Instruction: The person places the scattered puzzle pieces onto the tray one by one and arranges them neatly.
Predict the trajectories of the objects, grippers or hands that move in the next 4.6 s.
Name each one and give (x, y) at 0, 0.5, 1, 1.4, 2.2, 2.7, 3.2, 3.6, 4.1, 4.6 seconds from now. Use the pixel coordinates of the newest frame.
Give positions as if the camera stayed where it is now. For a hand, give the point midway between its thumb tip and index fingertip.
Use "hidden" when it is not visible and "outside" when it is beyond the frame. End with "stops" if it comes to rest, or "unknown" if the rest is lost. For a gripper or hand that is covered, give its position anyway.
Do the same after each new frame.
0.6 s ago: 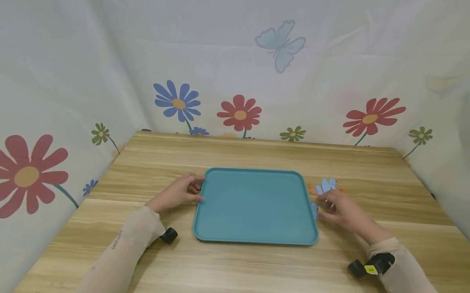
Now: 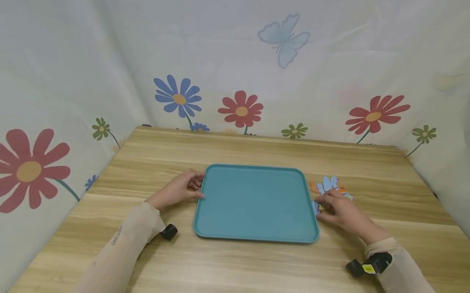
blue puzzle piece with yellow and red patch: (317, 208) (320, 207) (326, 204) (322, 195) (290, 192) (269, 191) (252, 192) (243, 192) (238, 193) (238, 195)
right hand: (309, 208) (312, 208) (317, 203) (313, 197) (284, 194) (261, 192) (244, 193) (236, 192) (231, 194) (234, 190)

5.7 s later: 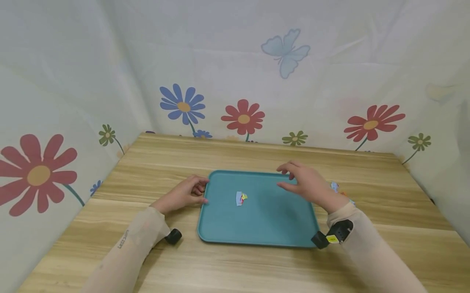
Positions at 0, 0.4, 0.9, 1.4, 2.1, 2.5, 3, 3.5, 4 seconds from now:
orange puzzle piece: (315, 193) (315, 193) (315, 193) (315, 193) (313, 192) (314, 192) (315, 190) (317, 185) (310, 182)
right hand: (272, 177) (290, 175) (301, 180) (305, 187) (304, 190) (305, 191) (306, 190) (309, 185) (302, 183)

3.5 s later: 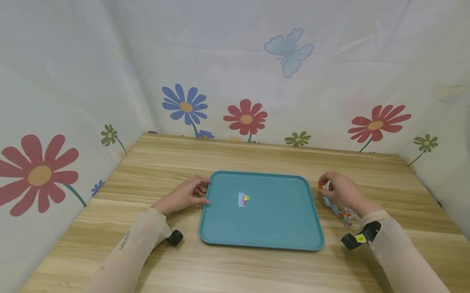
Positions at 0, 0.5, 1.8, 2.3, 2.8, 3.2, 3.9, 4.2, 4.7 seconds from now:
orange puzzle piece: (321, 186) (314, 184) (273, 194) (262, 200) (255, 202) stops
right hand: (312, 186) (306, 184) (266, 195) (255, 200) (249, 202) (247, 202) (248, 199) (254, 194) (266, 187)

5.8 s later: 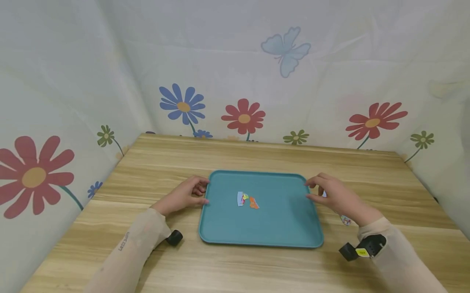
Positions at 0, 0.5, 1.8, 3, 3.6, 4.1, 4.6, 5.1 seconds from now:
long blue puzzle piece with multicolored end: (343, 217) (343, 217) (340, 212) (341, 213) (341, 213) (336, 204) (319, 198) (300, 197)
right hand: (300, 191) (312, 197) (325, 205) (328, 208) (328, 208) (323, 198) (307, 193) (289, 190)

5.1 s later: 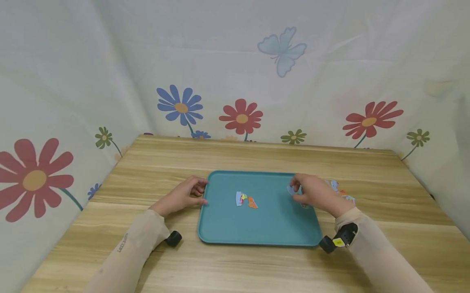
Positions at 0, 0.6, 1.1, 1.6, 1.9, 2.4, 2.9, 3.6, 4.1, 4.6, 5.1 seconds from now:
long blue puzzle piece with multicolored end: (297, 196) (277, 199) (268, 202) (263, 203) stops
right hand: (287, 190) (268, 193) (259, 196) (254, 198) (253, 199) (255, 193) (262, 184) (285, 181) (299, 181) (309, 185) (312, 192)

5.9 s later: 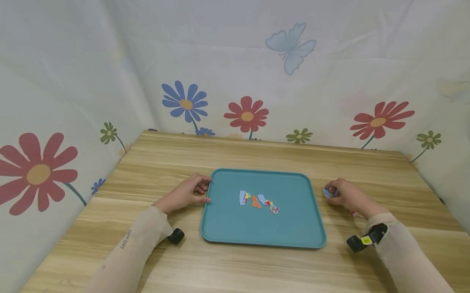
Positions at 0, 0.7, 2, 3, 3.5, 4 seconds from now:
narrow light blue puzzle piece: (328, 194) (326, 193) (316, 190) (289, 197) (281, 199) (279, 200)
right hand: (318, 193) (318, 192) (308, 188) (283, 196) (275, 198) (273, 200)

